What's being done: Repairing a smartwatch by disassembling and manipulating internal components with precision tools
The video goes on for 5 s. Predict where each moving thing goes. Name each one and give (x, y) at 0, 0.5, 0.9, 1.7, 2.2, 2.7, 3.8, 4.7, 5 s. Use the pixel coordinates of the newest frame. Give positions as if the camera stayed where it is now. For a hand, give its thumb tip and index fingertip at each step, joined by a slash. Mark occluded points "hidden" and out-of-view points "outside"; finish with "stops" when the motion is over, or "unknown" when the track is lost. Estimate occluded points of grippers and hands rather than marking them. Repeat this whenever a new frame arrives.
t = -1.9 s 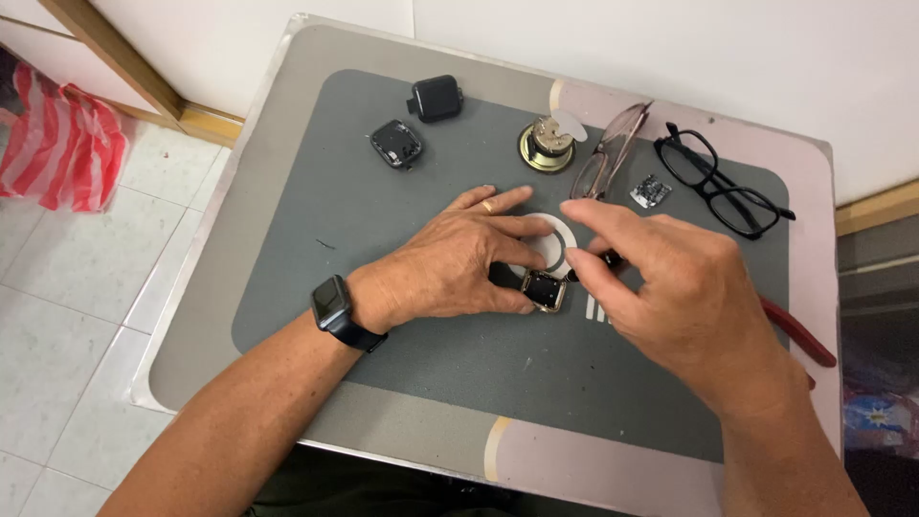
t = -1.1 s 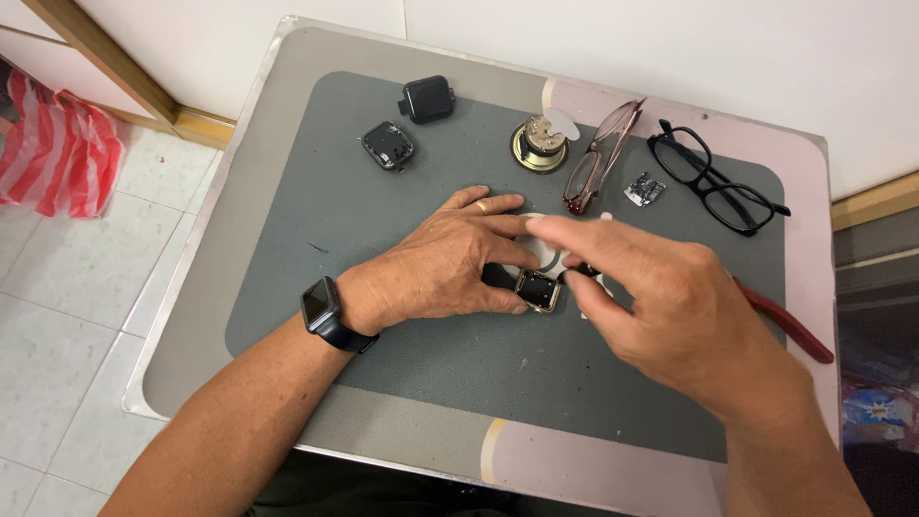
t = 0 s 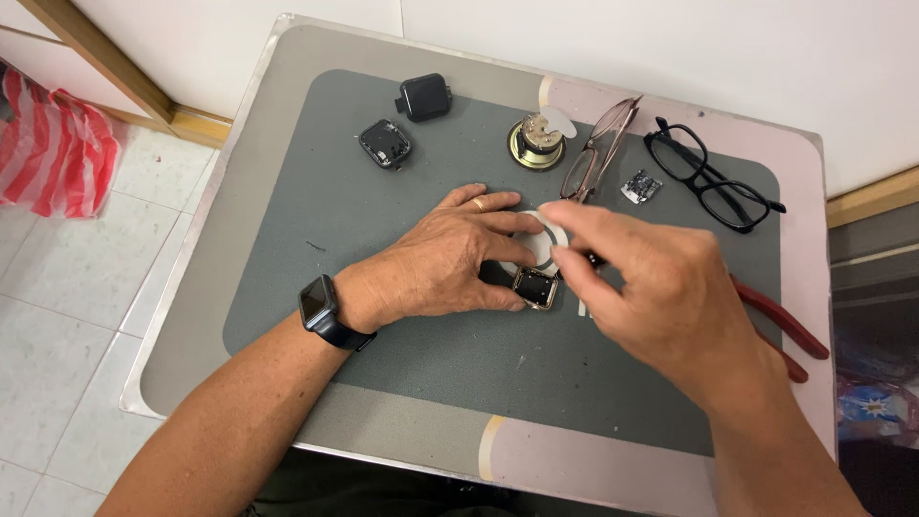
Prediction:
black precision screwdriver: (592, 260) (590, 260) (593, 261) (600, 255) (596, 262) (593, 258) (586, 271) (610, 268) (605, 267)
right hand: (564, 244)/(553, 206) (589, 264)/(543, 204) (571, 246)/(553, 208) (581, 243)/(561, 198) (568, 245)/(558, 210) (585, 256)/(547, 207) (571, 273)/(538, 209) (605, 283)/(571, 220) (596, 283)/(560, 221)

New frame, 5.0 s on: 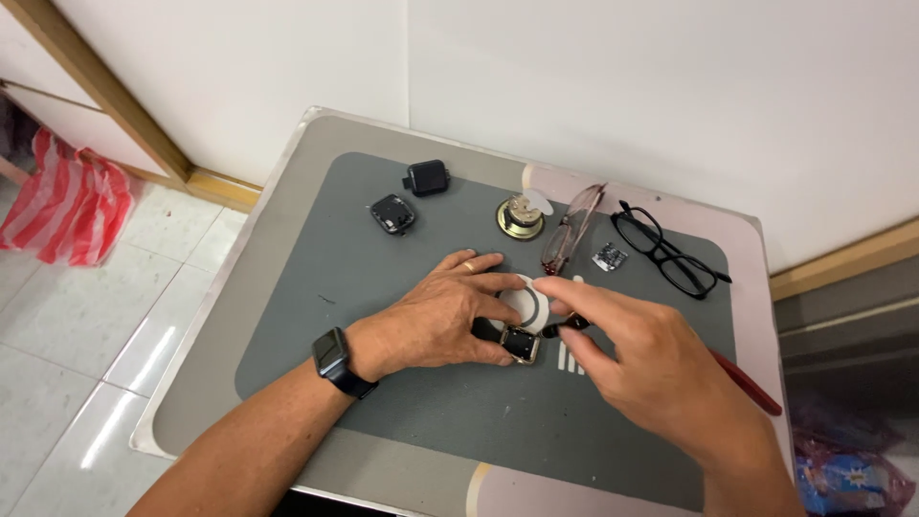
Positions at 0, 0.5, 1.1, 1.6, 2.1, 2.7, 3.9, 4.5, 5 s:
right hand: (569, 337)/(537, 284) (568, 329)/(559, 292) (566, 326)/(554, 284) (554, 329)/(524, 281) (551, 316)/(543, 280) (566, 324)/(551, 298) (565, 312)/(545, 269) (554, 313)/(548, 279) (561, 329)/(515, 286)

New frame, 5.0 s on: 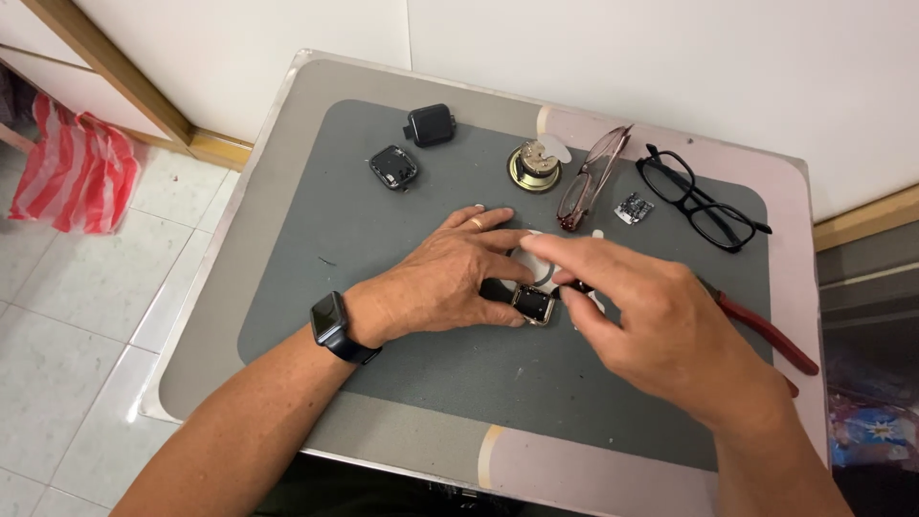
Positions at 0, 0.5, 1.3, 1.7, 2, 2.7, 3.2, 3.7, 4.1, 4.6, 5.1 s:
black precision screwdriver: (579, 286) (597, 275) (586, 291) (583, 279) (588, 279) (597, 281) (604, 282) (617, 269) (598, 272) stops
right hand: (578, 288)/(526, 241) (578, 268)/(552, 229) (554, 266)/(548, 241) (566, 266)/(549, 220) (558, 278)/(518, 247) (557, 290)/(526, 253) (585, 284)/(555, 233) (579, 269)/(564, 230) (588, 283)/(556, 221) (583, 269)/(566, 232) (583, 274)/(562, 217)

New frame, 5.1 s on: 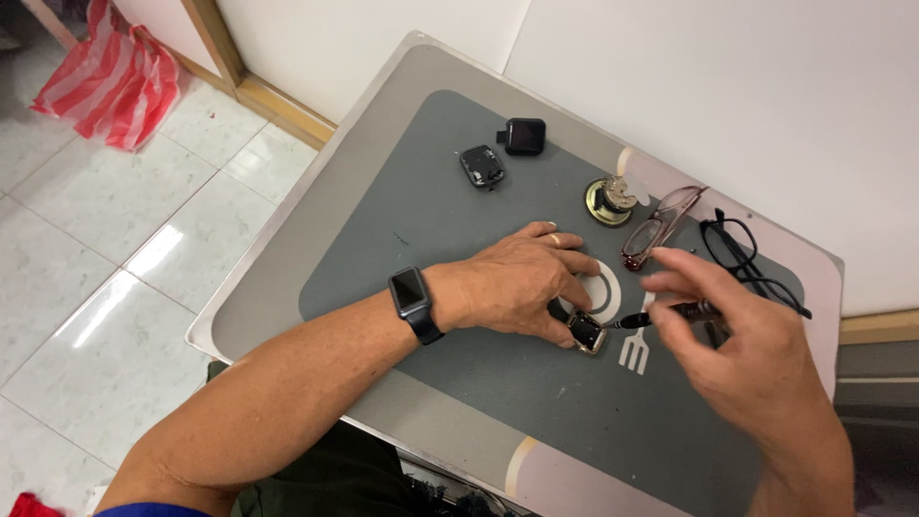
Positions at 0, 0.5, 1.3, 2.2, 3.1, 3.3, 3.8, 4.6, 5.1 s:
right hand: (661, 312)/(656, 255) (663, 309)/(663, 271) (657, 319)/(640, 268) (660, 297)/(661, 261) (649, 301)/(640, 270) (656, 324)/(643, 256) (642, 297)/(663, 250) (651, 316)/(641, 263) (664, 301)/(664, 250)

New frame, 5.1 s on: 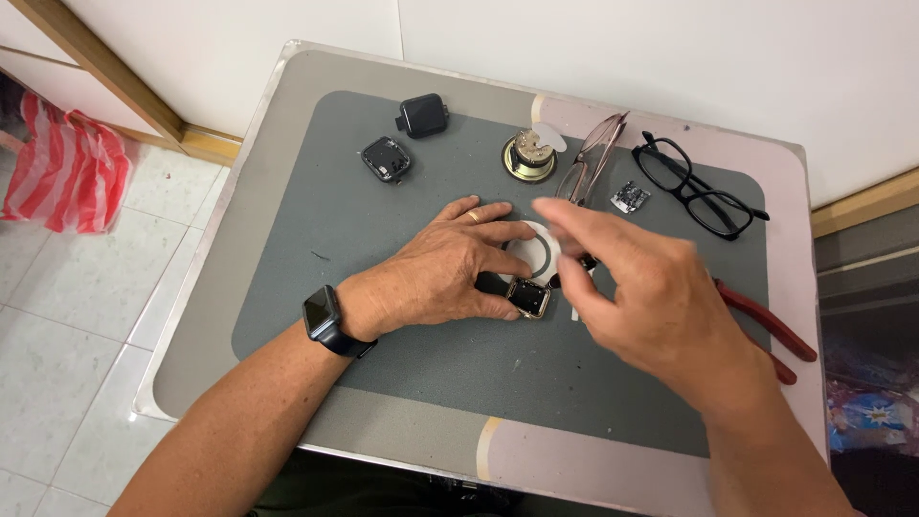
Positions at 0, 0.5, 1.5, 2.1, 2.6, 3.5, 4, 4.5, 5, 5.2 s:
right hand: (568, 253)/(544, 202) (555, 258)/(548, 222) (559, 262)/(550, 220) (563, 265)/(595, 278) (543, 264)/(541, 238) (565, 268)/(555, 229) (565, 273)/(536, 207) (547, 254)/(548, 229) (556, 258)/(545, 221) (563, 266)/(539, 206)

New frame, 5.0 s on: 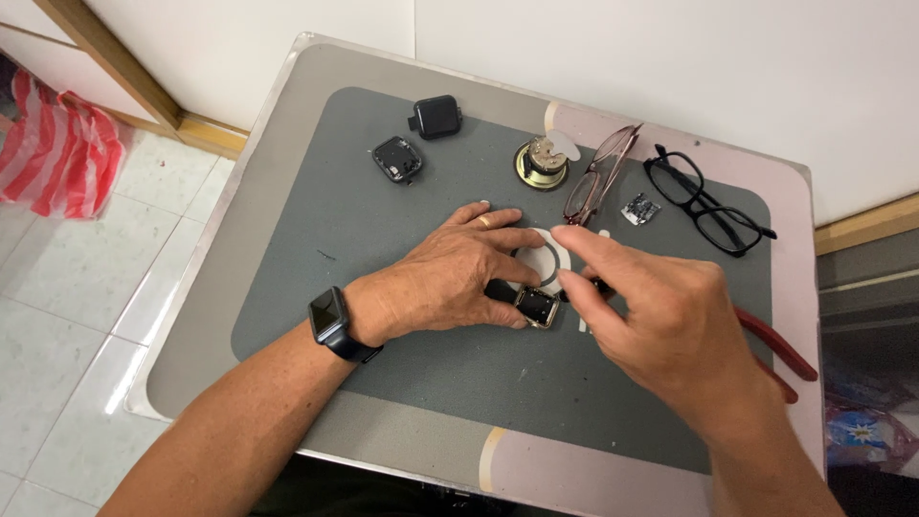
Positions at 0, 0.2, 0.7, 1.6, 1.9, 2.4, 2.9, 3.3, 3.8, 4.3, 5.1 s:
black precision screwdriver: (596, 286) (595, 278) (597, 283) (609, 287) (595, 289) (602, 283) (606, 289) (605, 286) (597, 289) (617, 288) (595, 290)
right hand: (573, 268)/(565, 231) (580, 276)/(561, 215) (567, 274)/(561, 228) (585, 273)/(570, 236) (579, 285)/(554, 233) (582, 273)/(565, 222) (581, 279)/(568, 238) (573, 270)/(573, 239) (589, 294)/(561, 239) (592, 278)/(589, 244) (592, 295)/(556, 258)

